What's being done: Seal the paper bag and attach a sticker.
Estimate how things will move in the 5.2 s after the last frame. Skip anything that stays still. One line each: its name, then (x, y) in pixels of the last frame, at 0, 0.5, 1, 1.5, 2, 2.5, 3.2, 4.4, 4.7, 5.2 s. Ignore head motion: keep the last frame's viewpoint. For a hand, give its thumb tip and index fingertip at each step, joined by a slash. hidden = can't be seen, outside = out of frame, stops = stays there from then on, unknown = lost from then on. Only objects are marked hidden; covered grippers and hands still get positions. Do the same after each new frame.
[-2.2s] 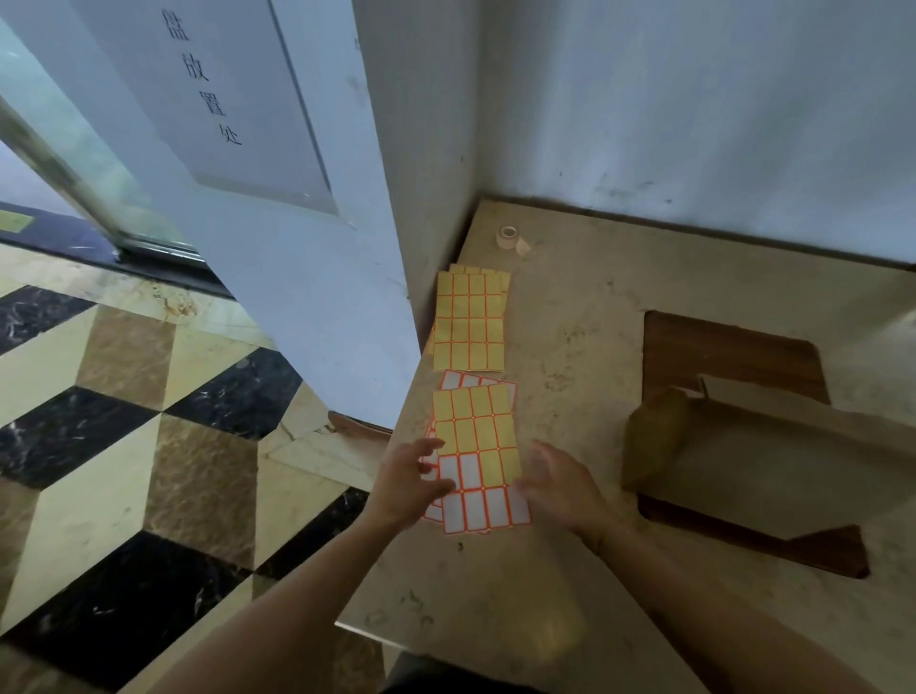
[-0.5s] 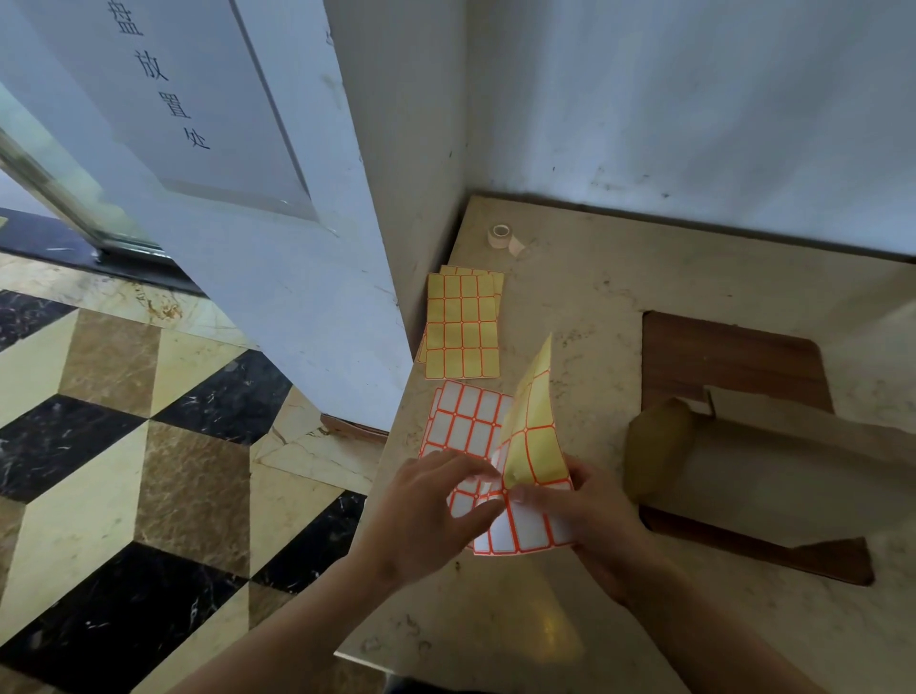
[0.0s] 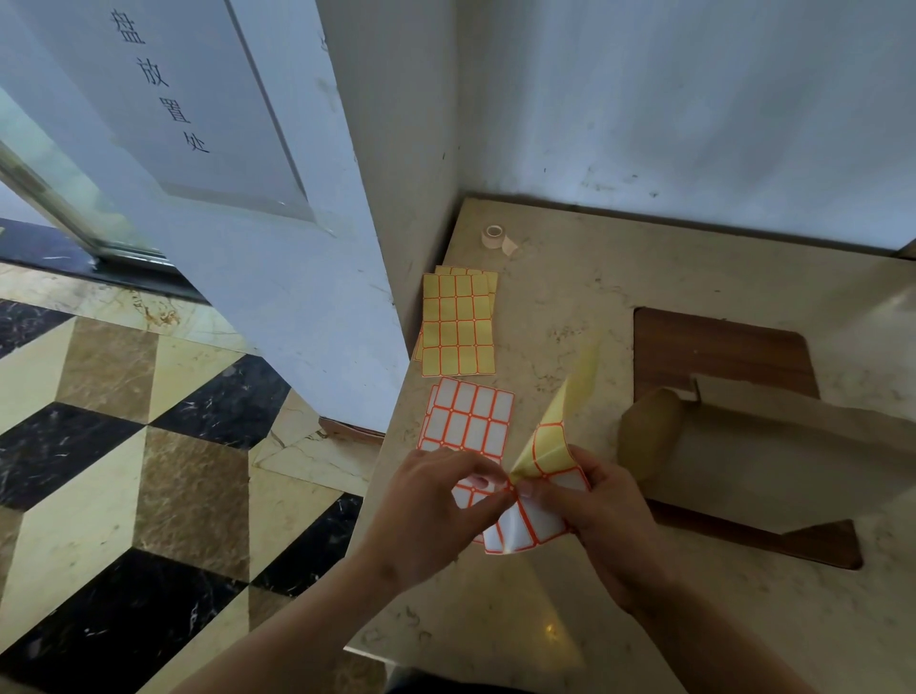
partly used yellow sticker sheet: (544, 465) (548, 456) (539, 465) (542, 460) (542, 462) (521, 443) (489, 474) (511, 500) stops
small white sticker: hidden hidden hidden hidden hidden (478, 463) (429, 433) (838, 360) (829, 351) (817, 391)
left hand: (519, 491)/(510, 473) (506, 488)/(503, 477) (493, 485)/(499, 484) (503, 495)/(498, 474) (496, 497)/(500, 491) (475, 462)/(478, 465) (419, 431)/(411, 428) (832, 351)/(814, 352) (820, 346)/(807, 346) (813, 387)/(814, 385)
right hand: (528, 479)/(527, 449) (515, 485)/(522, 474) (522, 496)/(520, 473) (516, 497)/(519, 479) (518, 501)/(520, 478) (526, 485)/(521, 451) (508, 496)/(519, 476) (854, 451)/(839, 414) (848, 447)/(823, 427) (835, 458)/(819, 445)

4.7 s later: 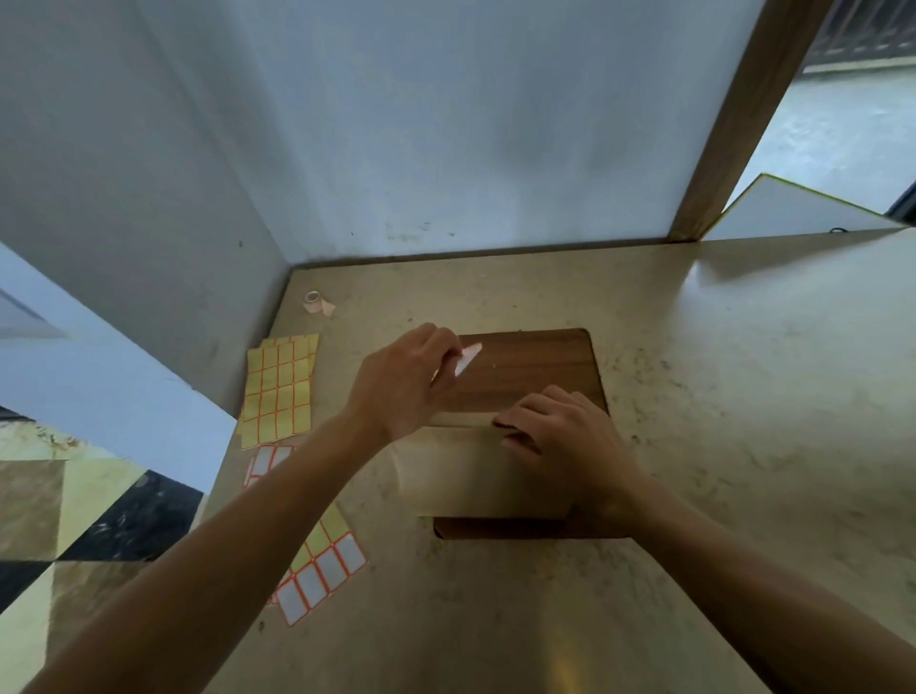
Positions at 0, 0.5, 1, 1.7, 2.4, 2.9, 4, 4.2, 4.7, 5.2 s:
brown paper bag: (482, 465) (469, 445) (469, 445) (468, 449) (470, 446) (471, 446) (485, 449) stops
small white sticker: (468, 358) (486, 392) (492, 417) (488, 425) (493, 418) (494, 419) (489, 437) (485, 449) stops
left hand: (456, 356)/(453, 357) (477, 389)/(489, 386) (499, 405)/(496, 406) (484, 409)/(499, 405) (490, 405)/(495, 397) (488, 412)/(495, 404) (476, 464)/(491, 445) (466, 480)/(492, 441) (476, 462)/(507, 437) (467, 452)/(468, 446)
right hand: (507, 435)/(497, 421) (502, 446)/(497, 438) (505, 441)/(497, 436) (496, 437)/(488, 405) (492, 435)/(482, 405) (491, 437)/(483, 415) (505, 450)/(498, 448) (502, 456)/(493, 448) (508, 452)/(494, 445) (502, 463)/(485, 436)

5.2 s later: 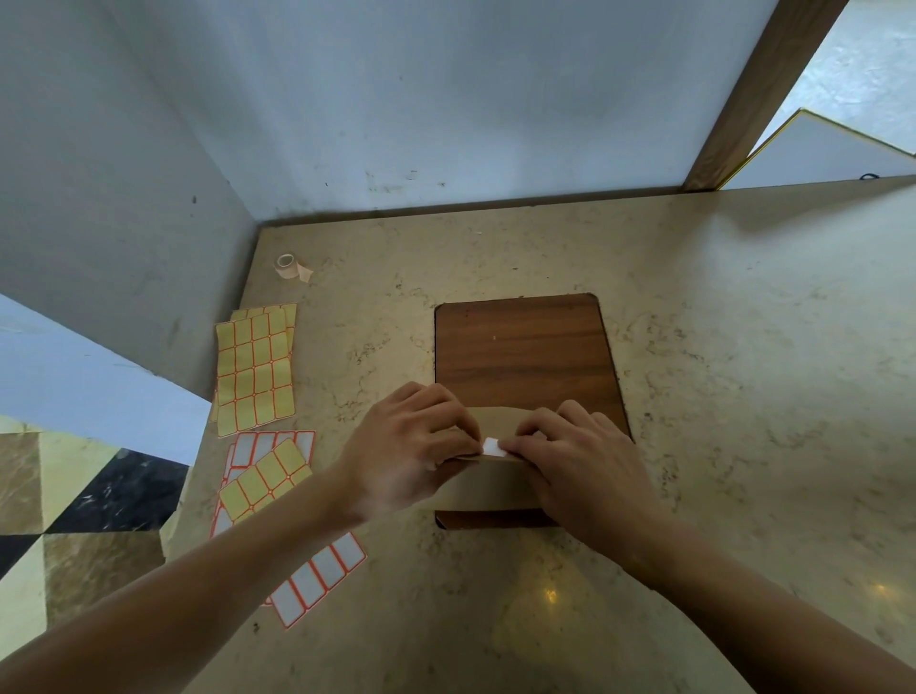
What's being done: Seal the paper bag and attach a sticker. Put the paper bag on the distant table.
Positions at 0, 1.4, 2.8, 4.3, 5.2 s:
brown paper bag: (497, 465) (495, 472) (474, 472) hidden hidden
left hand: (475, 456)/(476, 447) (387, 438)/(390, 427) (253, 431)/(253, 426) unknown
right hand: (515, 467)/(494, 435) (598, 434)/(593, 416) (631, 335)/(619, 302) unknown

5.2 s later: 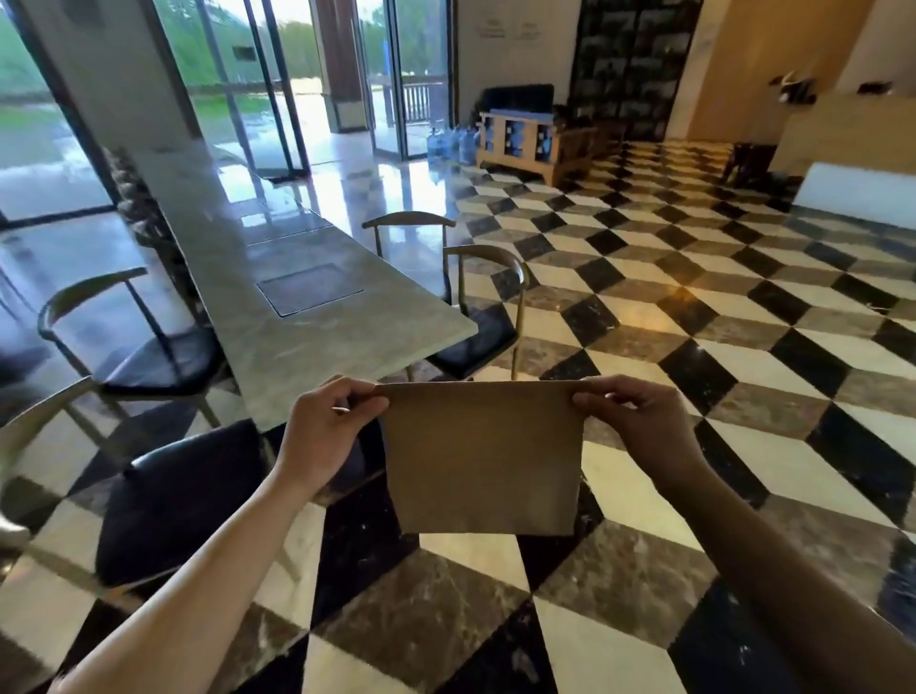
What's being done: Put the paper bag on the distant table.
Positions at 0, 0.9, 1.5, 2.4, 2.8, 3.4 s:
brown paper bag: (482, 456) (359, 313) (352, 280) (333, 276) (333, 289) (334, 287)
left hand: (385, 400)/(385, 395) (294, 300)/(292, 293) (298, 275)/(295, 266) (290, 276)/(289, 272) (293, 290)/(291, 288) (296, 290)/(293, 286)
right hand: (577, 394)/(574, 383) (406, 269)/(399, 261) (385, 251)/(382, 243) (360, 256)/(357, 251) (357, 269)/(355, 265) (358, 265)/(355, 260)

